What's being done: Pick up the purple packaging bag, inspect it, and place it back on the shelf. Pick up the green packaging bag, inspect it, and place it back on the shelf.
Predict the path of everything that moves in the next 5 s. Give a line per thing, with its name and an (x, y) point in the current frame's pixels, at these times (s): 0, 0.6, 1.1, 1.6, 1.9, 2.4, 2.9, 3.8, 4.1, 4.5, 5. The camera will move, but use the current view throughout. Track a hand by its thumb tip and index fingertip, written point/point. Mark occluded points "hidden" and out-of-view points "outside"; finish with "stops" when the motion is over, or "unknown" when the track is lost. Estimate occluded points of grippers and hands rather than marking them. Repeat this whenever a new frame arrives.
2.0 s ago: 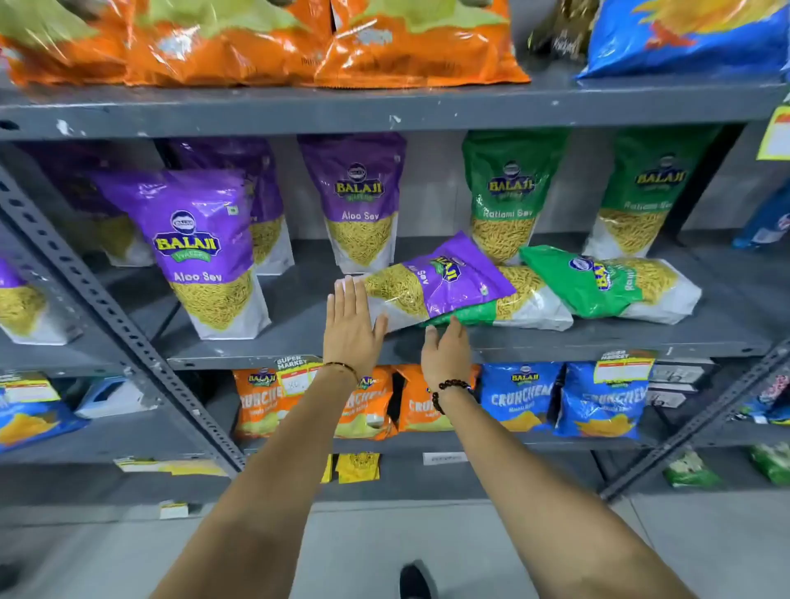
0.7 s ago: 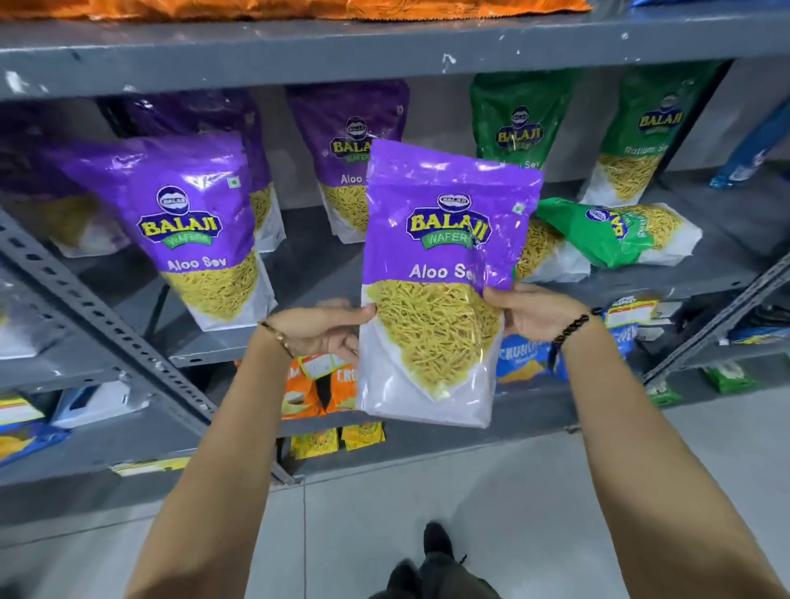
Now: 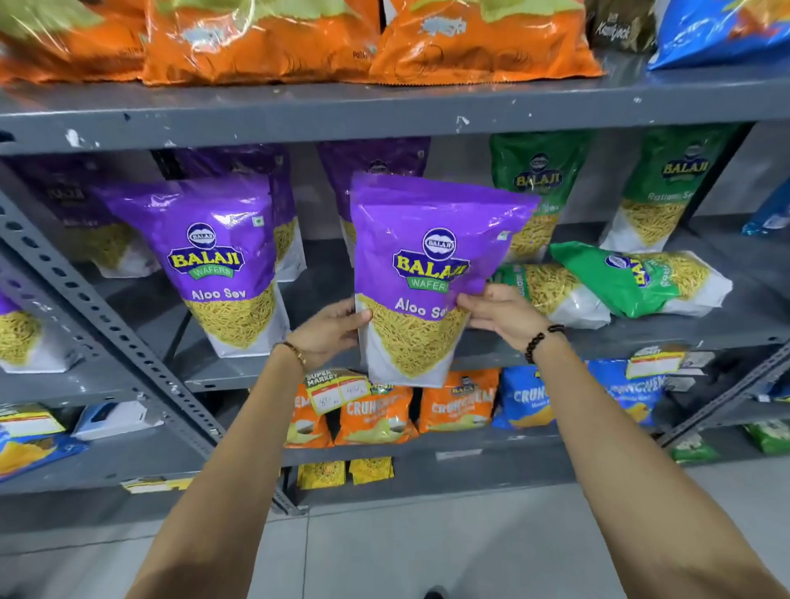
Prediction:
purple Balaji Aloo Sev bag: (423, 282) (395, 255) (378, 257) stops
green Balaji Ratlami Sev bag: (644, 279) (644, 279) (644, 279) (628, 282) (623, 286) (645, 263) (713, 277) (743, 235) (731, 222) (739, 226) (739, 226)
left hand: (373, 315)/(385, 309) (359, 305)/(364, 318) (526, 333)/(538, 334) (689, 310)/(683, 311) (668, 277)/(634, 298) (650, 259)/(660, 262) (690, 244)/(704, 257) (721, 217)/(725, 220) (692, 213)/(692, 211) (665, 254)/(660, 269) (564, 306)/(556, 319)
right hand: (459, 303)/(453, 295) (441, 273)/(440, 267) (611, 275)/(609, 262) (732, 264)/(718, 256) (715, 259)/(705, 271) (758, 261)/(731, 285) (783, 257)/(732, 268) (782, 229)/(770, 224) (770, 220)/(752, 215) (739, 278)/(740, 284) (634, 269)/(625, 275)

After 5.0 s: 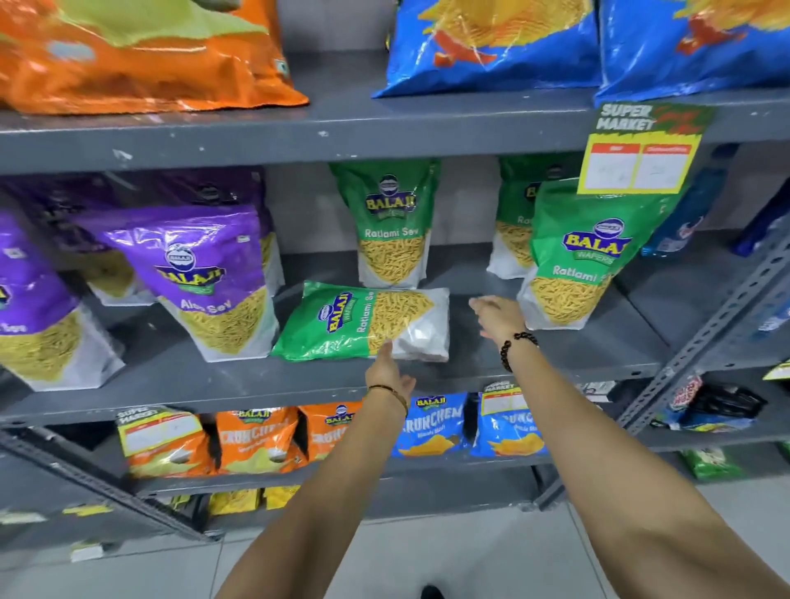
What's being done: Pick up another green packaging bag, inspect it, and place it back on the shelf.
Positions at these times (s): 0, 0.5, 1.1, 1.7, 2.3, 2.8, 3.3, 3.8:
green Balaji Ratlami Sev bag: (364, 322) (368, 322) (386, 335) (391, 342) (390, 273) (404, 264) (406, 265) (401, 272)
left hand: (395, 339)/(400, 351) (345, 335)/(362, 350) (346, 334)/(380, 331) (339, 340)/(360, 321) (354, 278)/(362, 262) (372, 326)/(357, 312) (386, 339)/(372, 324) (379, 343)/(368, 329)
right hand: (470, 299)/(470, 305) (427, 277)/(433, 286) (427, 333)/(428, 349) (474, 402)/(436, 379) (428, 315)/(422, 296) (433, 330)/(436, 315) (421, 321)/(428, 316) (423, 336)/(424, 328)

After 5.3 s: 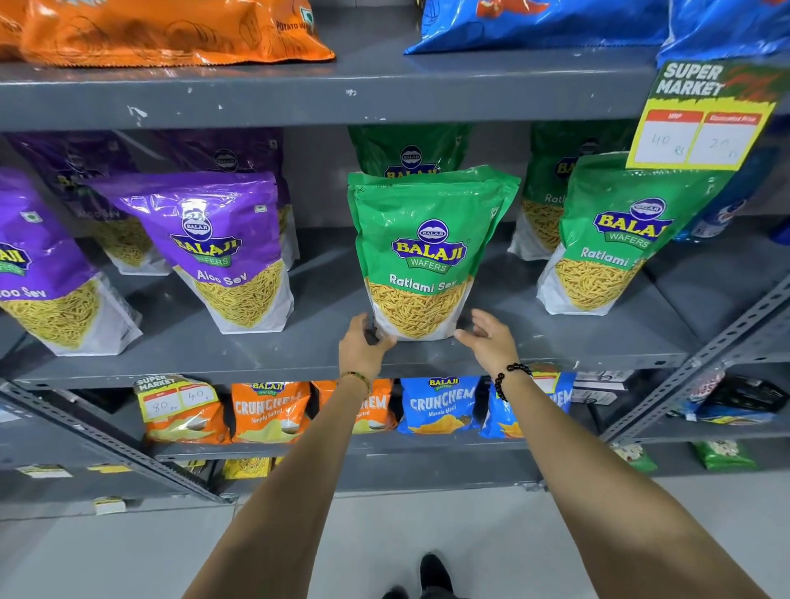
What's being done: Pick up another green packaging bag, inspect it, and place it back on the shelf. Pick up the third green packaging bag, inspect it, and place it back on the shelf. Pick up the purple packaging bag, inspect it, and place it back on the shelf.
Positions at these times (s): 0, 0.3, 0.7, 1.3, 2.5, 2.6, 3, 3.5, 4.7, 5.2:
purple Balaji Aloo Sev bag: (216, 253) (216, 253) (216, 253) (216, 253) (216, 253) (216, 253) (216, 253) (216, 253) (216, 253) (238, 255)
green Balaji Ratlami Sev bag: (617, 237) (617, 237) (617, 237) (618, 236) (621, 248) (621, 248) (621, 248) (621, 248) (553, 282) (553, 282)
left hand: (393, 337)/(371, 318) (437, 360)/(425, 348) (550, 327)/(522, 312) (603, 306)/(552, 284) (579, 326)/(552, 302) (578, 326)/(553, 301) (576, 327)/(551, 302) (573, 329)/(546, 303) (239, 353)/(228, 346) (234, 332)/(215, 296)
right hand: (455, 333)/(470, 313) (515, 342)/(532, 328) (609, 315)/(631, 305) (609, 302)/(603, 285) (616, 318)/(607, 304) (617, 319)/(607, 305) (617, 319)/(609, 306) (619, 319)/(611, 305) (307, 353)/(319, 331) (249, 324)/(279, 293)

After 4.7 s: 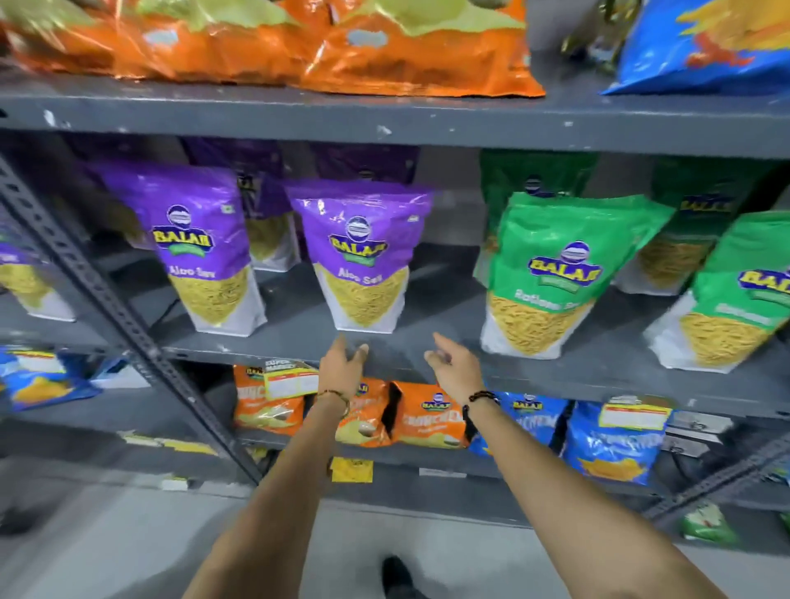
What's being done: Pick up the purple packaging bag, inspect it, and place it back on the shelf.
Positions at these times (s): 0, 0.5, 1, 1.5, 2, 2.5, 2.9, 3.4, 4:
purple Balaji Aloo Sev bag: (360, 256) (364, 258) (368, 270) stops
left hand: (365, 346)/(350, 339) (354, 328)/(335, 294) (345, 333)/(331, 318) (340, 327)/(336, 310) (340, 326)/(335, 310) (326, 328)/(316, 318) (252, 327)/(186, 321) (255, 323)/(199, 321) (253, 336)/(190, 328)
right hand: (426, 354)/(433, 336) (371, 321)/(392, 297) (374, 330)/(387, 302) (380, 337)/(398, 312) (373, 332)/(392, 307) (373, 336)/(409, 313) (370, 338)/(402, 313) (367, 339)/(389, 311) (372, 340)/(394, 314)

